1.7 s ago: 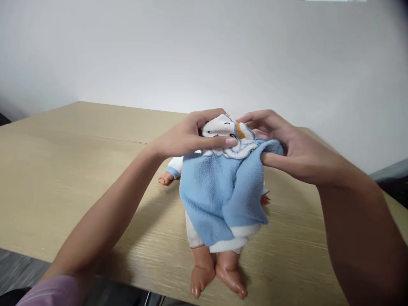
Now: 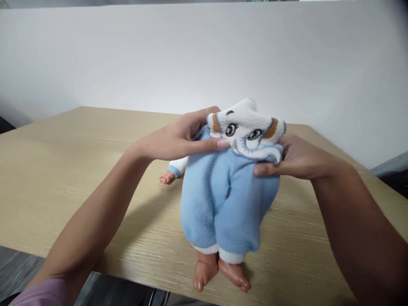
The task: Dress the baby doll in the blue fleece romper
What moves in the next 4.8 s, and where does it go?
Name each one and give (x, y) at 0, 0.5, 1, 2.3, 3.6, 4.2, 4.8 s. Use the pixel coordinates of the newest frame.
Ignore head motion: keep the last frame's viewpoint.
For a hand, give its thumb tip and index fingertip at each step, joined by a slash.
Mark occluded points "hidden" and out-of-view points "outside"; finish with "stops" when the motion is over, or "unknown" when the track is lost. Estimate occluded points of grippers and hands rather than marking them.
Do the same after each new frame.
blue fleece romper: (229, 178) (225, 185) (224, 175) (234, 164) (219, 226) (218, 253) (212, 216)
baby doll in white outfit: (217, 265) (217, 265) (217, 265) (217, 265) (217, 265) (217, 265) (212, 167)
left hand: (228, 154)/(233, 137) (226, 164)/(230, 157) (213, 150)/(220, 148) (222, 168)/(219, 154) (198, 217)/(197, 206) (192, 247)/(195, 234) (185, 205)/(189, 190)
right hand: (253, 173)/(245, 158) (238, 195)/(222, 169) unknown

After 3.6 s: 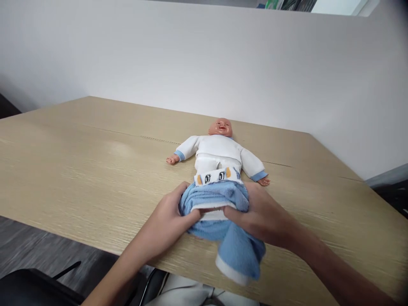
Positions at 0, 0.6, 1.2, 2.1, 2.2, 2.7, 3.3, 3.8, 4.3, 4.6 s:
blue fleece romper: (222, 217) (217, 242) (215, 209) (230, 214) (231, 215) (236, 219) (238, 217) (241, 215) (242, 216) (239, 209)
left hand: (202, 207)/(202, 199) (194, 235)/(196, 224) (191, 196)/(195, 184) (237, 196)/(238, 179) (239, 201)/(242, 186) (229, 214)/(237, 207) (234, 213)/(240, 210) (229, 214)/(248, 206) (218, 228)/(232, 218) (227, 215)/(234, 209)
right hand: (225, 206)/(233, 209) (213, 230)/(213, 211) (215, 212)/(215, 202) (259, 204)/(238, 181) (260, 208)/(238, 184) (260, 191)/(244, 191) (253, 187)/(235, 190) unknown

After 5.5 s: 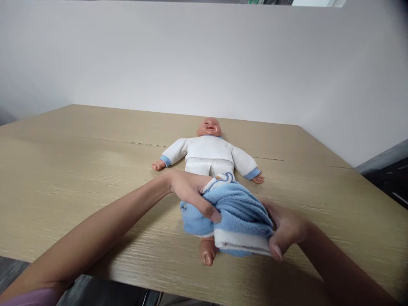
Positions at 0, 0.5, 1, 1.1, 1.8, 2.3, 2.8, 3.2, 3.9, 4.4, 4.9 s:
blue fleece romper: (229, 214) (228, 210) (225, 222) (223, 228) (231, 233) (226, 239) (223, 233) (229, 216) (217, 207) (214, 204) (210, 202)
left hand: (209, 233)/(233, 227) (223, 233)/(235, 225) (231, 205)/(231, 206) (230, 215)/(235, 213) (230, 238)/(229, 205) (231, 240)/(229, 204) (228, 228)/(234, 199) (224, 220)/(232, 197) (203, 205)/(202, 191) (196, 193)/(195, 182) (191, 171)/(194, 170)
right hand: (284, 266)/(223, 215) (260, 242)/(222, 203) (239, 210)/(232, 196) (237, 224)/(233, 204) (249, 241)/(250, 231) (249, 243)/(248, 239) (244, 236)/(248, 223) (248, 224)/(251, 208) (248, 211)/(245, 200) (233, 176)/(229, 179) (231, 174)/(229, 176)

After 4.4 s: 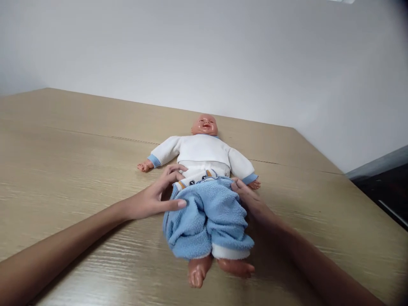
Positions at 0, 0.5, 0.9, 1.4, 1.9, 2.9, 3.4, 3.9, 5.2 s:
blue fleece romper: (207, 214) (202, 212) (202, 217) (198, 202) (197, 204) (197, 209) (204, 199) (198, 207) (196, 208)
baby doll in white outfit: (204, 160) (204, 160) (204, 160) (202, 150) (203, 149) (204, 150) (204, 144) (203, 149) (203, 150)
left hand: (187, 202)/(187, 188) (182, 176)/(186, 174) (180, 185)/(190, 187) (179, 158)/(182, 163) (185, 161)/(186, 161) (166, 185)/(172, 176) (171, 172)/(178, 169) (167, 166)/(169, 165) (179, 160)/(181, 163)
right hand: (230, 182)/(224, 184) (227, 180)/(224, 182) (226, 186)/(217, 181) (235, 167)/(234, 172) (228, 167)/(221, 172) (232, 206)/(224, 183) unknown

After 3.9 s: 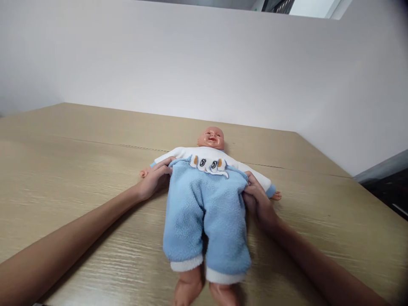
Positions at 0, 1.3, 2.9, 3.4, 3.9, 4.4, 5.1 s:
blue fleece romper: (207, 211) (205, 213) (206, 215) (206, 213) (204, 207) (202, 199) (200, 205)
left hand: (176, 172)/(178, 171) (187, 166)/(189, 169) (181, 160)/(184, 165) (180, 158)/(179, 161) (177, 159)/(178, 159) (176, 161)/(177, 161) (162, 162)/(165, 158)
right hand: (241, 187)/(241, 182) (234, 179)/(228, 177) (245, 182)/(233, 174) (242, 172)/(240, 169) (216, 141)/(211, 142) (170, 159)/(170, 160) (188, 149)/(180, 148)

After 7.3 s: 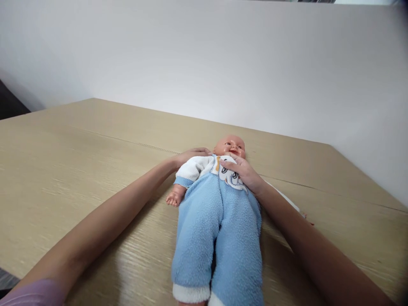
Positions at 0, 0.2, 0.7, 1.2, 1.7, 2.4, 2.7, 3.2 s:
blue fleece romper: (221, 225) (219, 225) (220, 225) (220, 226) (219, 234) stops
right hand: (216, 163)/(222, 162) (216, 161)/(220, 160) (216, 160)/(225, 162) (225, 168)/(234, 174) (271, 210)/(273, 187) (284, 180)/(293, 175) (254, 184)/(263, 174) (260, 190)/(259, 183)

